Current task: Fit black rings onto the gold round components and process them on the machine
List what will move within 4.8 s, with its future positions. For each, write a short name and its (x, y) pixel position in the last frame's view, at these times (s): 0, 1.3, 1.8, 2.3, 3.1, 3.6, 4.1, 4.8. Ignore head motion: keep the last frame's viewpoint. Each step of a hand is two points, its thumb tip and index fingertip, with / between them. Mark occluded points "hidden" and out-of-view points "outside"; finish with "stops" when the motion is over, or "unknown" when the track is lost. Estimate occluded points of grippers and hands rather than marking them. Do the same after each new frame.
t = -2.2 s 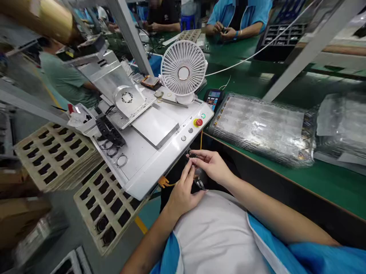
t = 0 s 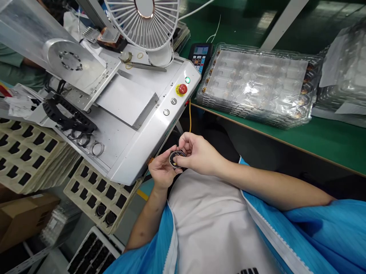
black metal-rimmed ring: (177, 159) (162, 150) (170, 148) (174, 150) outside stops
gold round component: (178, 159) (163, 150) (170, 148) (174, 150) outside stops
empty clear plastic tray: (259, 82) (259, 82) (259, 82) (259, 82) (259, 82) (263, 71) (263, 72) (267, 71)
left hand: (182, 171)/(168, 152) (167, 159)/(152, 146) (175, 155)/(156, 139) (182, 157)/(164, 142) (202, 157)/(201, 153) (197, 153)/(196, 149) (239, 102)/(249, 89) (246, 94)/(255, 92)
right hand: (176, 161)/(181, 149) (146, 92)/(157, 92) (155, 156)/(174, 151) (163, 155)/(176, 148) (317, 109)/(310, 116) (305, 97)/(323, 98) (312, 99)/(326, 95) (320, 94)/(329, 91)

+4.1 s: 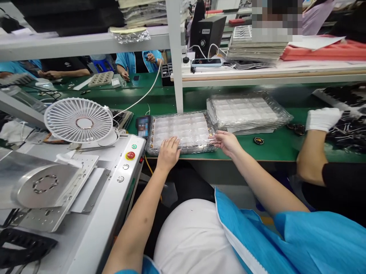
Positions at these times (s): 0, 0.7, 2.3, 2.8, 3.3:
empty clear plastic tray: (181, 131) (184, 129) (204, 114) (257, 113) (253, 107)
left hand: (180, 148)/(181, 140) (180, 143)/(186, 139) (183, 150)/(184, 143) (176, 183)/(178, 178) (175, 189)/(176, 184)
right hand: (212, 136)/(217, 132) (213, 133)/(216, 130) (232, 110)/(231, 105) (301, 101)/(292, 101) unknown

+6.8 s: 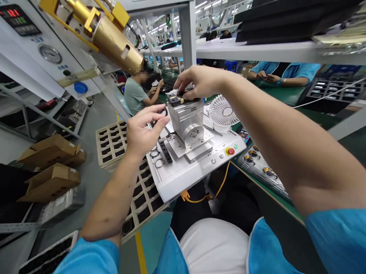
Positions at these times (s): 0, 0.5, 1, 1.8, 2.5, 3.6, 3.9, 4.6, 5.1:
black metal-rimmed ring: (178, 93) (235, 114) (231, 148) (226, 191) (218, 195) (212, 201) (207, 193) (219, 205) (223, 208)
gold round component: (250, 157) (250, 157) (250, 157) (250, 157) (248, 157) (220, 182) (217, 171) (215, 177) (225, 181)
left hand: (169, 117)/(167, 119) (194, 91)/(186, 104) (195, 115)/(187, 100) (221, 196)/(218, 182) (221, 201)/(216, 187) (210, 210)/(213, 182) (207, 198)/(210, 181) (222, 218)/(216, 184) (225, 223)/(226, 191)
right hand: (179, 100)/(175, 92) (235, 121)/(237, 109) (239, 158)/(240, 147) (226, 202)/(224, 174) (248, 157)/(249, 156) (222, 182)/(219, 185) (217, 172)/(219, 174) (213, 181)/(210, 176) (224, 184)/(224, 183)

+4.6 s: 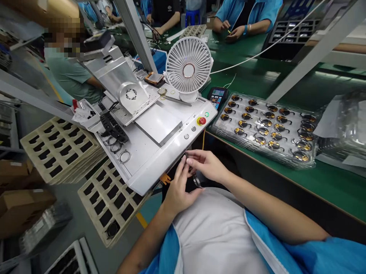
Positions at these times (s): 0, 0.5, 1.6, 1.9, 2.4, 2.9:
black metal-rimmed ring: (196, 181) (200, 183) (190, 175) (190, 175) (189, 174) (174, 164)
gold round component: (188, 155) (201, 156) (198, 174) (199, 174) (196, 173) (178, 165)
left hand: (202, 191)/(190, 162) (204, 195)/(200, 167) (196, 187)/(183, 165) (194, 187)/(182, 166) (193, 185)/(181, 166) (178, 171)/(168, 159)
right hand: (185, 162)/(183, 156) (195, 162)/(197, 159) (190, 177)/(196, 168) (191, 177)/(197, 168) (180, 178)/(193, 173) (168, 165)/(181, 159)

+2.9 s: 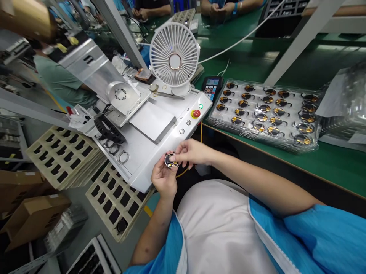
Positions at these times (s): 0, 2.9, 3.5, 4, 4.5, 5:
black metal-rimmed ring: hidden hidden (55, 15) (215, 74) (206, 112) (199, 142)
black metal-rimmed ring: (121, 225) (105, 208) hidden hidden hidden hidden
left hand: (175, 166)/(164, 156) (109, 211)/(104, 220) (55, 51)/(59, 68) (105, 55)/(98, 58) (108, 63)/(86, 47) (94, 113)/(66, 78)
right hand: (164, 162)/(178, 154) (176, 100)/(176, 96) (75, 38)/(39, 1) (211, 85)/(220, 71) (203, 124)/(204, 109) (199, 129)/(199, 108)

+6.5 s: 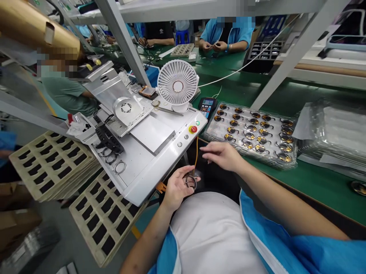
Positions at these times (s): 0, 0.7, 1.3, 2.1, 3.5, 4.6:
black metal-rimmed ring: (190, 182) (181, 182) (194, 189) (196, 193) (182, 186) (171, 174)
gold round component: (202, 151) (181, 138) (184, 161) (192, 168) (183, 186) (171, 174)
left hand: (193, 190)/(189, 167) (182, 188)/(182, 167) (202, 197)/(188, 170) (205, 205)/(197, 176) (186, 198)/(175, 178) (179, 180)/(166, 166)
right hand: (202, 154)/(197, 150) (178, 135)/(182, 136) (184, 168)/(180, 162) (189, 174)/(189, 166) (180, 187)/(187, 177) (169, 129)/(177, 130)

